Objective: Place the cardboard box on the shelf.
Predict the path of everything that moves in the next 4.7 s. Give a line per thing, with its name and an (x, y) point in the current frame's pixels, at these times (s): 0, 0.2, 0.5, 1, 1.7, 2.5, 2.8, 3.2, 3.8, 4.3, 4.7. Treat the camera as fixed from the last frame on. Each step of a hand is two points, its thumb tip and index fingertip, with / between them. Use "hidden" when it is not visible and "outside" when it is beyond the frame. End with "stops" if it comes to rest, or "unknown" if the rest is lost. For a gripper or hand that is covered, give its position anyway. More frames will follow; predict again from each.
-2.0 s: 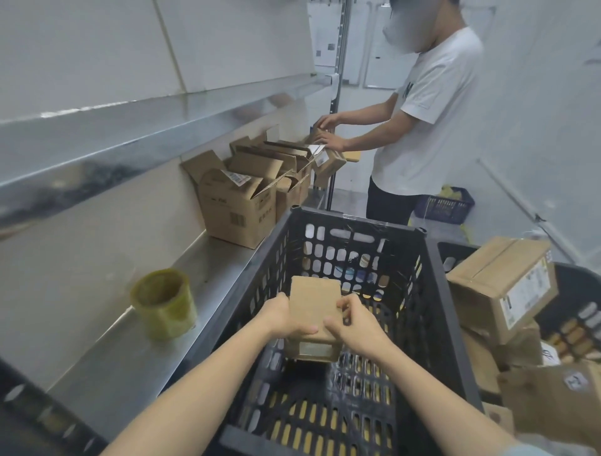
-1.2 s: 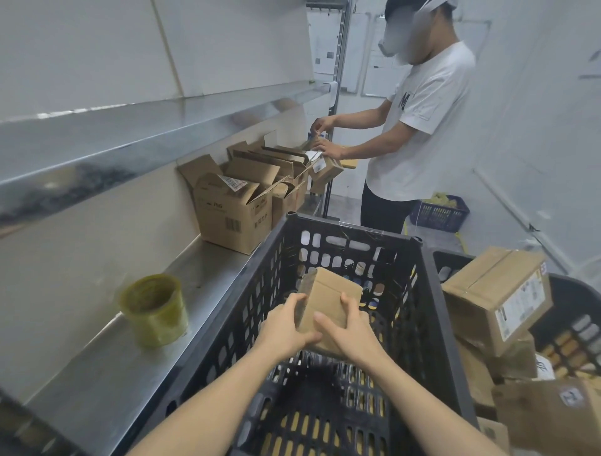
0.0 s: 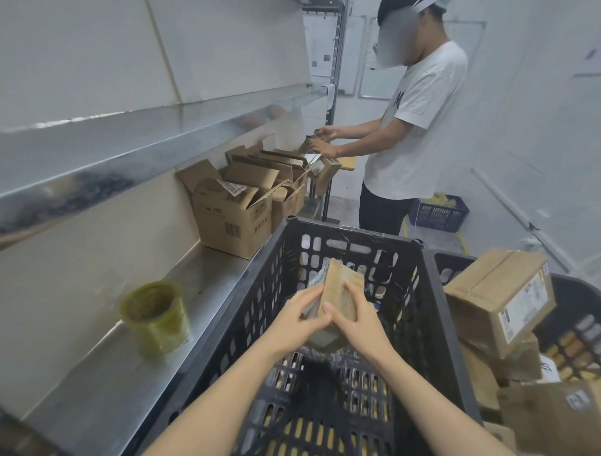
small cardboard box labeled 1-3: (332, 305) (325, 300) (320, 309) (313, 314) (314, 315) (323, 271) (337, 246) (352, 234) (354, 241) (335, 229) (310, 208)
left hand: (330, 312)/(325, 283) (309, 297)/(311, 281) (319, 316)/(298, 288) (320, 338)/(292, 282) (319, 347)/(298, 284) (330, 302)/(303, 231) (343, 279)/(317, 199) (356, 272)/(330, 181) (362, 282)/(323, 186) (347, 272)/(300, 169) (325, 263)/(252, 119)
right hand: (322, 303)/(341, 279) (322, 301)/(338, 276) (325, 304)/(342, 292) (335, 317)/(334, 283) (333, 324)/(340, 288) (365, 275)/(363, 242) (383, 253)/(381, 220) (395, 242)/(392, 207) (394, 252)/(384, 212) (392, 239)/(383, 207) (373, 227)/(366, 210)

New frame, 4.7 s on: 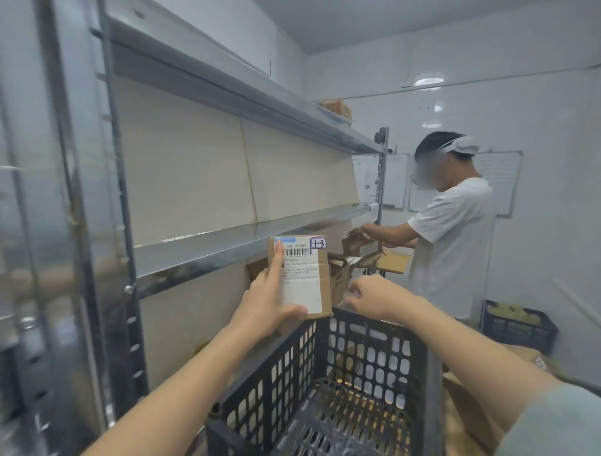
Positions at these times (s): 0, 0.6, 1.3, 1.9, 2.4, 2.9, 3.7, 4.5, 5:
small cardboard box labeled 1-3: (300, 277) (186, 295) outside hidden hidden hidden hidden hidden hidden
left hand: (308, 308)/(277, 238) (202, 347)/(152, 225) outside unknown
right hand: (345, 296)/(348, 288) (286, 309)/(299, 264) (159, 408)/(212, 306) unknown

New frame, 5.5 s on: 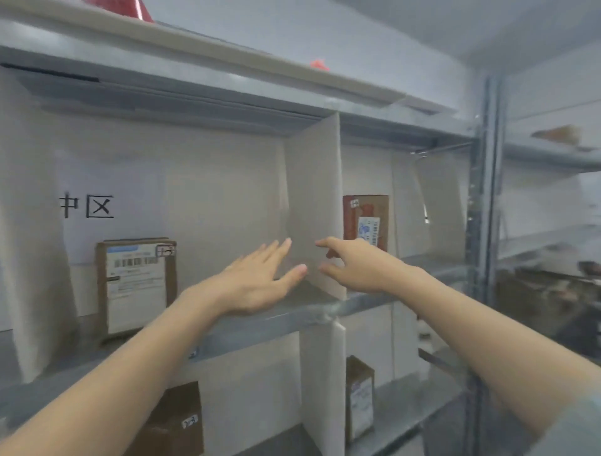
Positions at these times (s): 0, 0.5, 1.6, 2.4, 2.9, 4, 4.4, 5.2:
left hand: (305, 267)/(291, 236) (576, 266)/(537, 255) outside outside outside outside outside outside
right hand: (318, 264)/(315, 239) outside outside outside outside outside outside outside

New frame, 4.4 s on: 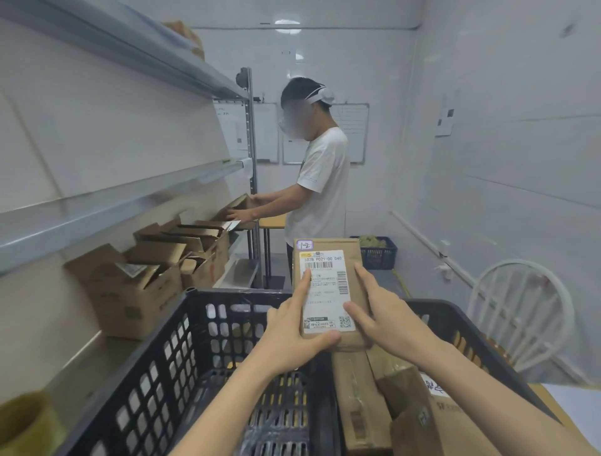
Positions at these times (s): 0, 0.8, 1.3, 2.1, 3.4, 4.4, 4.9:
medium cardboard box labeled 1-2: (329, 293) (303, 294) (275, 298) (235, 312) (254, 302) (348, 335) (349, 333)
left hand: (343, 334)/(309, 265) (314, 335)/(272, 260) (283, 341)/(243, 261) (245, 360)/(204, 272) (261, 350)/(219, 265) (362, 393)/(315, 284) (357, 391)/(315, 286)
right hand: (343, 301)/(355, 256) (317, 309)/(336, 255) (306, 291)/(315, 258) (289, 315)/(288, 281) (300, 304)/(300, 260) (363, 361)/(378, 284) (359, 363)/(378, 280)

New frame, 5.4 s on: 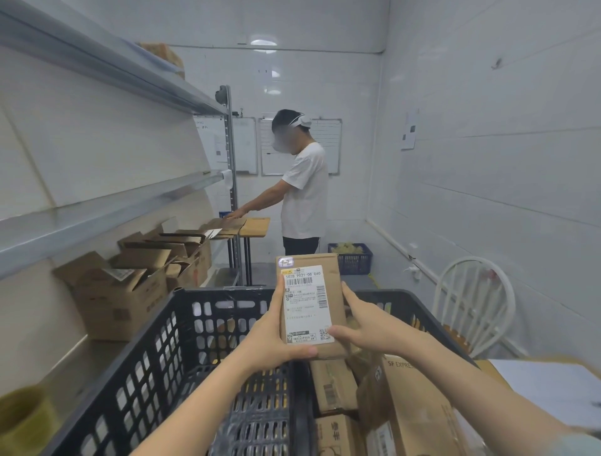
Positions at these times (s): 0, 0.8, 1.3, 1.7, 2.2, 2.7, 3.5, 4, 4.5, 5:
medium cardboard box labeled 1-2: (312, 307) (306, 296) (303, 290) (302, 275) (79, 387) hidden hidden hidden hidden hidden
left hand: (320, 349)/(283, 273) (314, 338)/(278, 262) (313, 330)/(270, 252) (310, 323)/(254, 228) (139, 447)/outside unknown
right hand: (324, 329)/(337, 275) (328, 307)/(338, 269) (348, 304)/(343, 276) (340, 290)/(333, 265) (241, 331)/(237, 284) unknown

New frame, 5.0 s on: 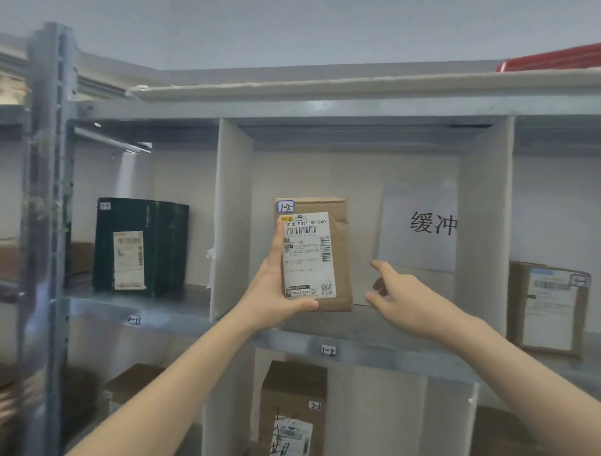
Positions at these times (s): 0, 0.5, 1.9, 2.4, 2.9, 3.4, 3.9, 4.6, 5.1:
medium cardboard box labeled 1-2: (313, 255) (284, 262) (267, 271) hidden hidden hidden hidden hidden hidden
left hand: (320, 302)/(282, 218) (289, 302)/(267, 230) (287, 269)/(284, 244) outside unknown
right hand: (364, 290)/(368, 258) (313, 288)/(316, 264) (320, 286)/(324, 262) outside unknown

